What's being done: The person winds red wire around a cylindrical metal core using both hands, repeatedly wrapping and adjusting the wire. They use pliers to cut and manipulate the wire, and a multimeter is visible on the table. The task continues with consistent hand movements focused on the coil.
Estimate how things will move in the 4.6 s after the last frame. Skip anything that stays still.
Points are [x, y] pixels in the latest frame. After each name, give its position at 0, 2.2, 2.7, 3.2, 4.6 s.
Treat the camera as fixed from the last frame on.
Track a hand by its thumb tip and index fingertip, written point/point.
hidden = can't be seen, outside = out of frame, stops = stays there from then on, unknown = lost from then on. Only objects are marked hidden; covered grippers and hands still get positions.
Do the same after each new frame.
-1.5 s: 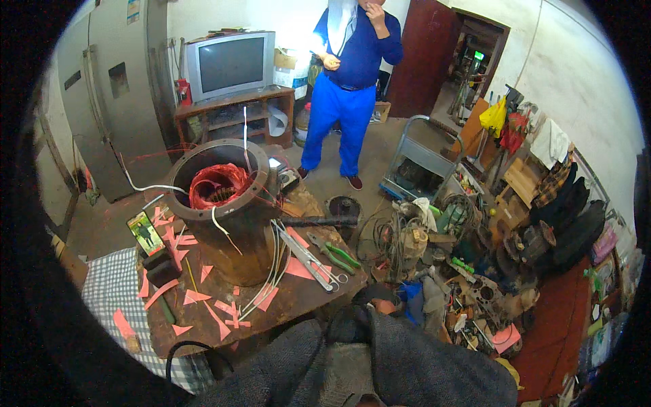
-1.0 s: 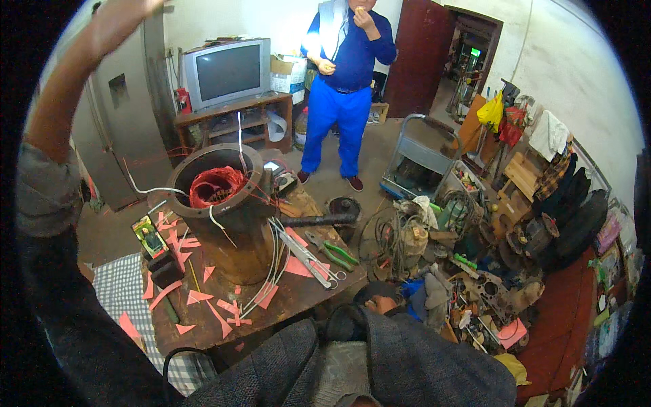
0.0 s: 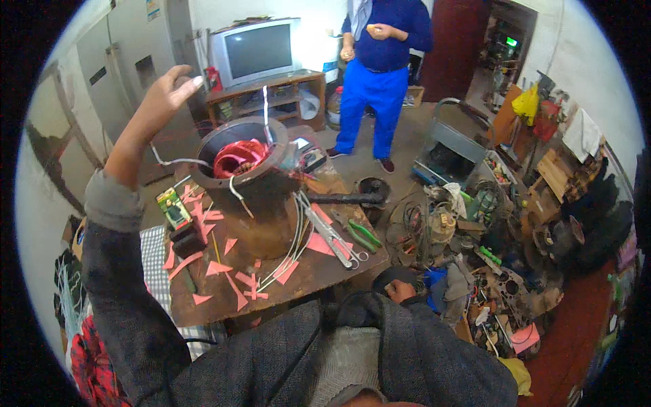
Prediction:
right hand: [385, 287]/[392, 285] [394, 286]/[399, 284] [394, 286]/[399, 284] [391, 283]/[397, 283] [349, 243]/[344, 230]

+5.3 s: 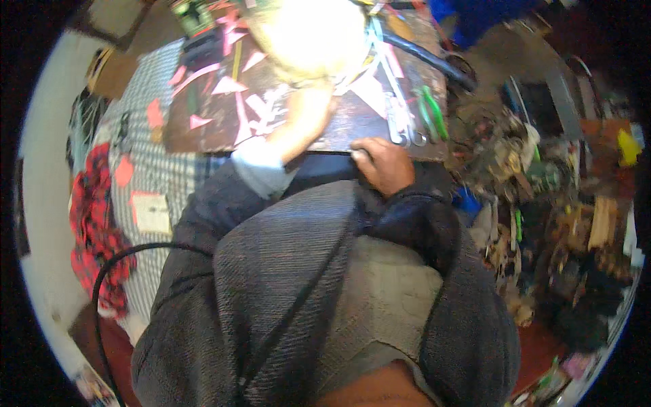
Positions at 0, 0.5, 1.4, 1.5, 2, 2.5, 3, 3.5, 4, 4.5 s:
metal scissors: [409, 118] [409, 118] [409, 118] [409, 118] [406, 132] [411, 140] [413, 149] [418, 155] [419, 174] [397, 183]
white sleeved lead wire: [343, 105] [343, 114] [342, 123] [349, 112] [349, 109] [358, 102] [354, 105] [351, 94] [356, 92] [357, 95]
left hand: [333, 100]/[326, 95] [321, 144]/[318, 142] [301, 158]/[308, 159] [303, 158]/[305, 159] [302, 150]/[306, 150] [315, 146]/[318, 143] [317, 141]/[324, 146] [308, 135]/[316, 130] [317, 128]/[321, 131] [323, 134]/[326, 137]
right hand: [359, 153]/[358, 145] [398, 149]/[398, 140] [400, 152]/[414, 139] [396, 154]/[415, 137] [398, 158]/[413, 152] [400, 164]/[417, 149] [398, 176]/[413, 165] [399, 181]/[411, 174] [413, 203]/[423, 191] [431, 230]/[426, 215]

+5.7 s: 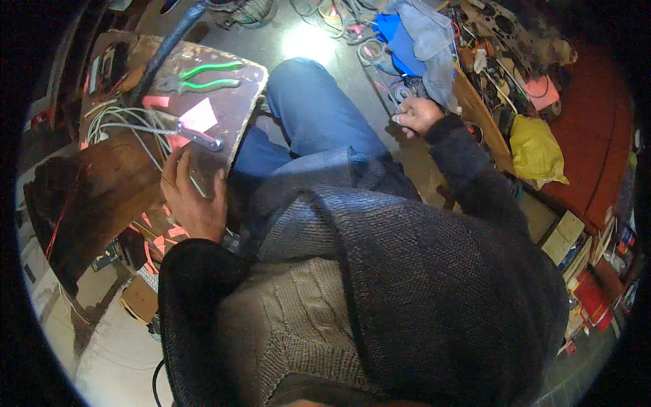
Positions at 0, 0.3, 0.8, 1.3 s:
metal scissors: [392, 103] [388, 124] hidden hidden
white sleeved lead wire: [153, 155] [163, 139] stops
left hand: [215, 172]/[188, 151] [245, 132]/[214, 91] [245, 131]/[213, 94] [250, 128]/[213, 92]
right hand: [395, 119]/[399, 119] [393, 144]/[402, 138] [411, 143]/[415, 136] [415, 118]/[420, 111]

